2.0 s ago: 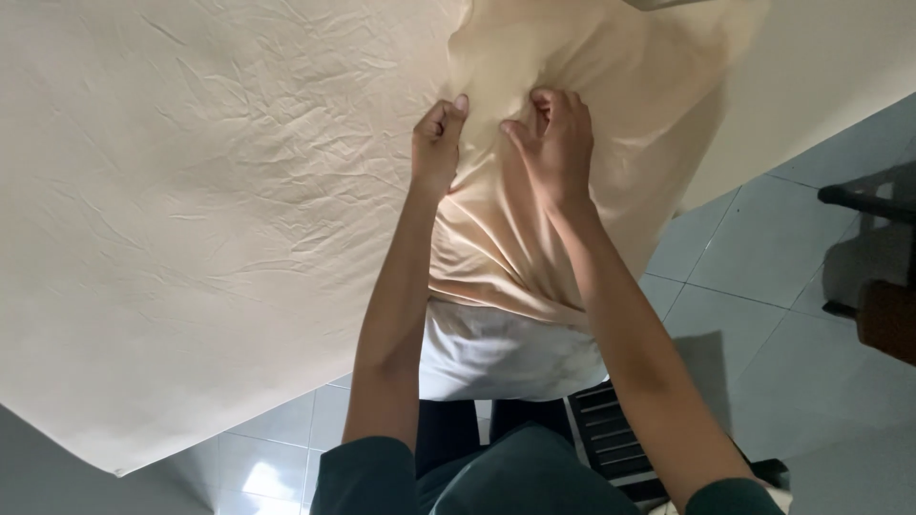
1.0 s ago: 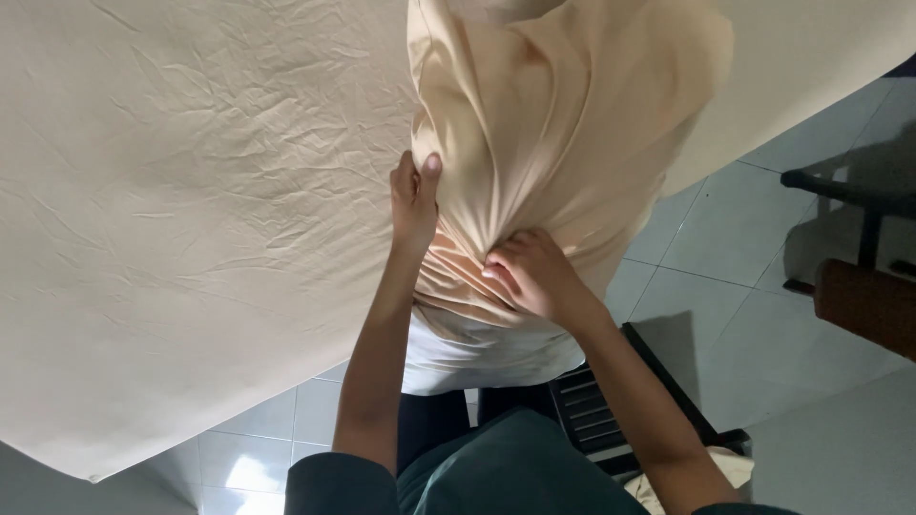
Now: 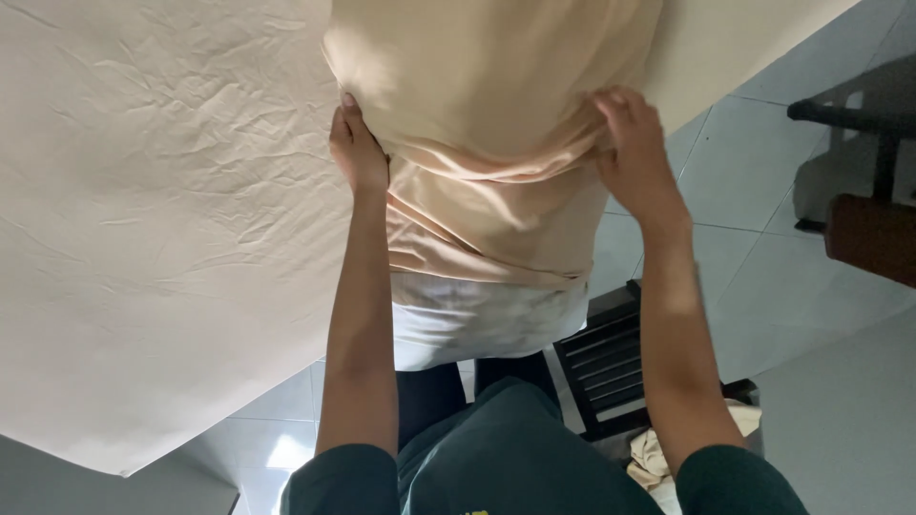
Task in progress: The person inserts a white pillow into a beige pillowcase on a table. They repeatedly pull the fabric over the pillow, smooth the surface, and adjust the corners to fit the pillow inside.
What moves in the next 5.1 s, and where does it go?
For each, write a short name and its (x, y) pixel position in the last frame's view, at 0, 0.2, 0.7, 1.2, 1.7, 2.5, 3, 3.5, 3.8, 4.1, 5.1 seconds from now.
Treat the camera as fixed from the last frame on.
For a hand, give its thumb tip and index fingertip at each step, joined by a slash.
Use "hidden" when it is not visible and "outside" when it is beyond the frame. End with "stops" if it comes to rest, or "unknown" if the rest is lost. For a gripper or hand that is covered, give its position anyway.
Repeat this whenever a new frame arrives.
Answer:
beige pillowcase: (487, 129) (493, 122) (507, 129) (499, 126) (490, 123) (513, 134) (499, 110) (520, 66) (526, 54) (502, 82) (502, 105)
white pillow: (484, 318) (488, 310) (491, 310) (476, 295) (496, 297) (519, 293) (486, 281) (493, 266) (497, 276) (475, 303) (494, 289)
left hand: (350, 101)/(370, 112) (421, 129)/(382, 90) (476, 159)/(445, 124) (452, 180)/(411, 157) (388, 209)/(390, 234) (432, 181)/(408, 187) (427, 215)/(422, 216) (450, 232)/(429, 191) (428, 204)/(404, 160) (493, 225)/(472, 152) (519, 255)/(466, 198)
right hand: (593, 155)/(581, 101) (601, 108)/(600, 96) (612, 185)/(594, 166) (515, 180)/(516, 177) (524, 197)/(528, 171) (441, 310)/(448, 308) (527, 246)/(518, 240) (578, 266)/(588, 277) (572, 319)/(573, 346) (463, 351)/(488, 345) (546, 210)/(553, 186)

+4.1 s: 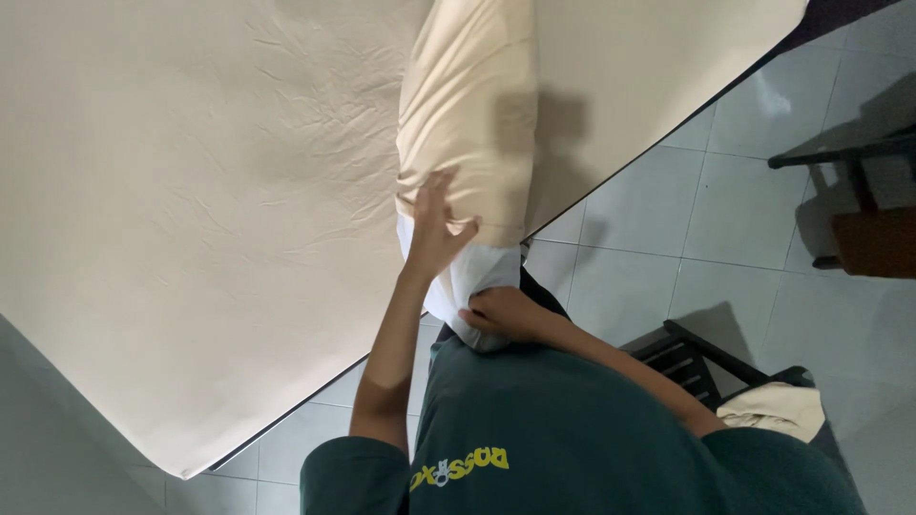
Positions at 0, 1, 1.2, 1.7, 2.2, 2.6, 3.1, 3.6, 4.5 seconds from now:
beige pillowcase: (469, 122) (472, 137) (478, 130) (473, 132) (491, 123) (506, 132) (506, 91) (508, 46) (509, 27)
white pillow: (469, 279) (484, 271) (486, 265) (480, 261) (502, 235) (500, 248) (514, 244) (499, 228) (516, 210)
left hand: (478, 222)/(457, 169) (494, 229)/(456, 201) (493, 243)/(458, 204) (450, 209)/(445, 211) (519, 226)/(469, 195) (482, 216)/(458, 201) (527, 226)/(490, 202) (491, 225)/(474, 209) outside/(504, 12)
right hand: (463, 316)/(484, 318) (516, 211)/(519, 195) (526, 195)/(519, 190) (513, 234)/(506, 224) (535, 169)/(527, 189) (522, 204)/(527, 210) (554, 179)/(548, 171) outside outside

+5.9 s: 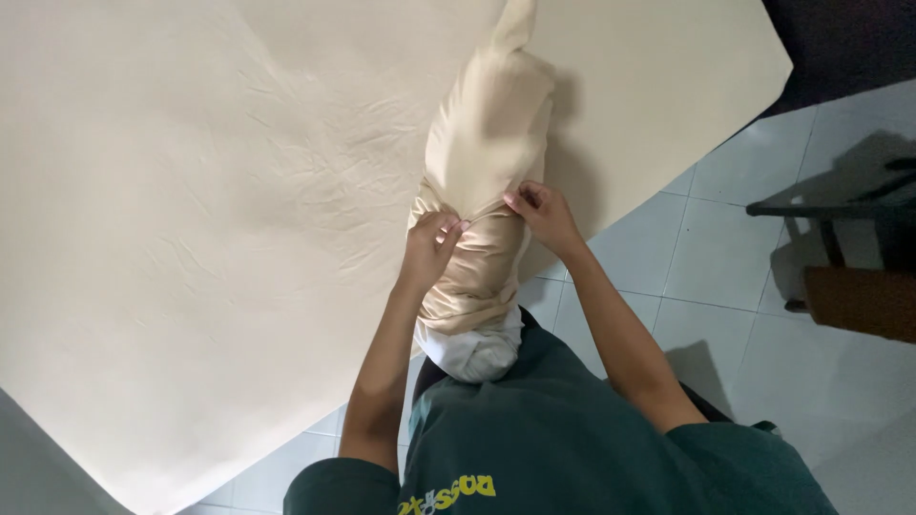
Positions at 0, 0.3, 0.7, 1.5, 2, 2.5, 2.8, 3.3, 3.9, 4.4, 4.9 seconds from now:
beige pillowcase: (482, 186) (421, 214) (362, 257) (382, 250) (346, 253) (324, 275) (301, 308) (304, 311) (314, 305) (352, 267) (337, 265)
white pillow: (472, 352) (468, 379) (461, 396) (443, 428) (408, 446) (403, 458) (393, 468) (390, 452) (399, 433) (422, 408) (419, 390)
left hand: (467, 224)/(462, 227) (423, 263)/(417, 271) (383, 287)/(379, 298) (369, 248)/(371, 251) (300, 235)/(307, 236) (293, 279)/(311, 287) (299, 342)/(315, 347) (320, 337)/(311, 326) (340, 348)/(336, 353) (386, 381)/(357, 351) (385, 375)/(348, 350)
right hand: (507, 197)/(514, 206) (451, 220)/(463, 226) (398, 236)/(407, 240) (407, 253)/(420, 253) (318, 189)/(331, 180) (297, 250)/(301, 245) (293, 315)/(295, 311) (323, 327)/(310, 301) (349, 332)/(353, 328) (410, 268)/(411, 259) (419, 280)/(409, 273)

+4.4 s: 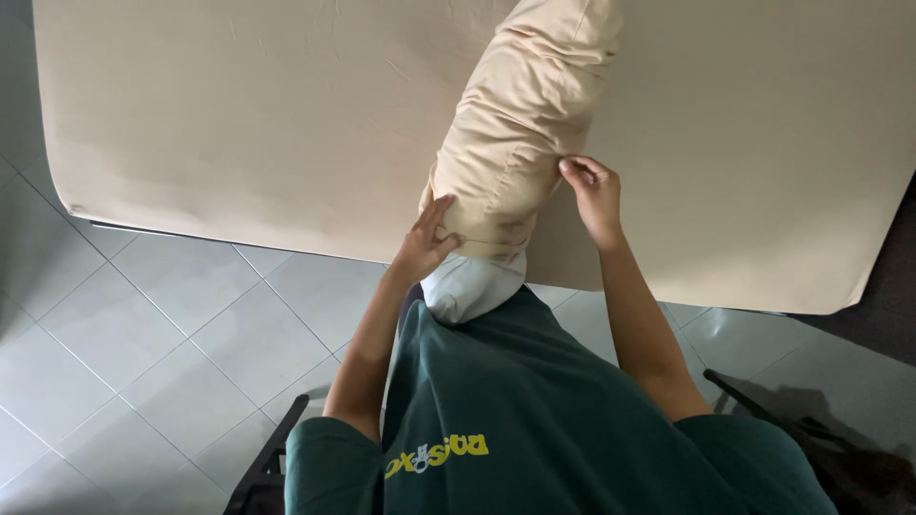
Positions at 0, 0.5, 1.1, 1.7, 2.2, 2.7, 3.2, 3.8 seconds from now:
beige pillowcase: (518, 126) (510, 113) (519, 124) (558, 100) (604, 125) (507, 112) (502, 103) (530, 81)
white pillow: (472, 286) (480, 270) (450, 269) (477, 234) (528, 262) (499, 262) (496, 266) (480, 222)
left hand: (464, 242)/(454, 199) (481, 235)/(470, 190) (446, 151)/(428, 162) (546, 251)/(539, 245) (516, 200)/(476, 195) (451, 231)/(440, 236) (390, 78)/(399, 87) (459, 38)/(474, 42)
right hand: (562, 168)/(561, 161) (542, 184)/(534, 172) (465, 240)/(466, 235) (572, 222)/(565, 204) (548, 206)/(558, 212) (509, 227)/(523, 248) (510, 207)/(506, 222) (502, 19)/(510, 17)

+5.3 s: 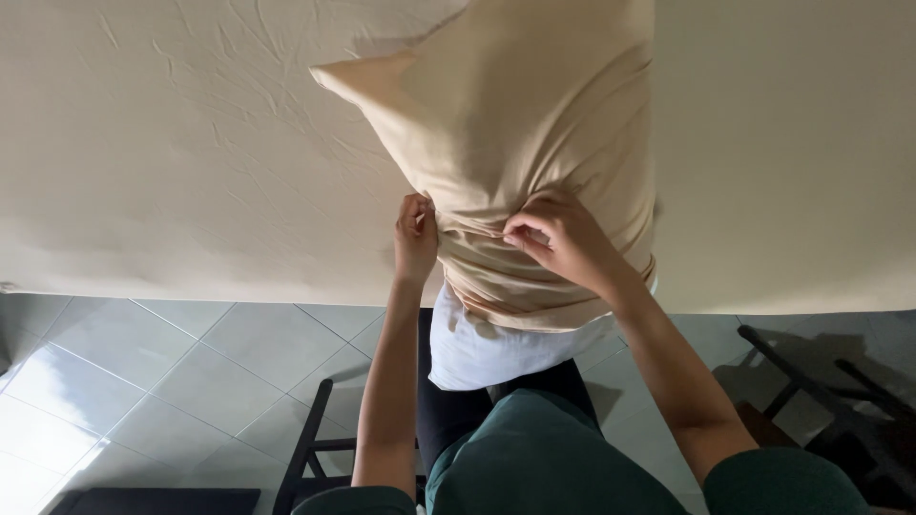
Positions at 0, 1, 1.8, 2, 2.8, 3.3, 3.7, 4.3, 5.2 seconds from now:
white pillow: (501, 353) (528, 323) (540, 326) (536, 328) (518, 312) (517, 351) (543, 352) (537, 364) (514, 319)
left hand: (432, 209)/(435, 208) (444, 187)/(408, 172) (540, 184)/(544, 180) (535, 204)/(547, 198) (527, 253)/(532, 216) (533, 194)/(492, 165) (528, 231)/(504, 251) (499, 233)/(489, 241) (472, 262)/(468, 233)
right hand: (510, 238)/(512, 231) (616, 159)/(604, 129) (633, 165)/(639, 122) (618, 202)/(617, 174) (610, 268)/(610, 271) (509, 349)/(514, 311) (613, 234)/(604, 206) (564, 262)/(563, 258) (559, 210)/(556, 178)

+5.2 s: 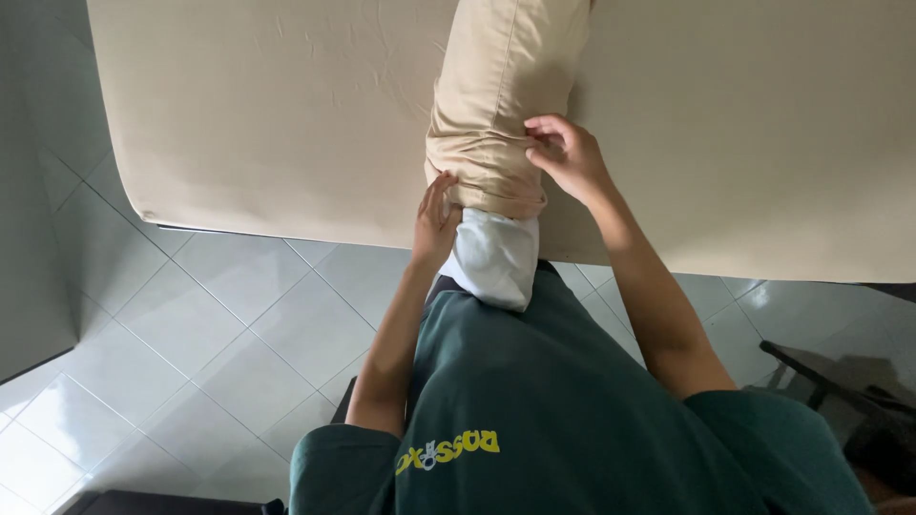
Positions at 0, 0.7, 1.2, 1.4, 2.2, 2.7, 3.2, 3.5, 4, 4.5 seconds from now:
beige pillowcase: (501, 107) (500, 114) (492, 123) (477, 110) (508, 95) (510, 91) (501, 61) (529, 59) (524, 30) (528, 109)
white pillow: (494, 257) (493, 254) (481, 263) (436, 232) (431, 214) (498, 240) (517, 216) (538, 258) (516, 228) (495, 313)
left hand: (460, 209)/(455, 179) (483, 255)/(455, 209) (457, 202)/(437, 222) (523, 221)/(525, 216) (499, 209)/(498, 201) (440, 232)/(424, 247) (574, 257)/(537, 269) (473, 189)/(490, 183) (476, 111)/(486, 101) (478, 183)/(474, 201)
right hand: (530, 155)/(526, 127) (538, 172)/(535, 210) (509, 245)/(536, 251) (566, 233)/(565, 205) (521, 234)/(523, 184) (563, 216)/(556, 200) (524, 103)/(522, 99) (575, 180)/(583, 202) (560, 149)/(578, 170) (568, 143)/(591, 106)

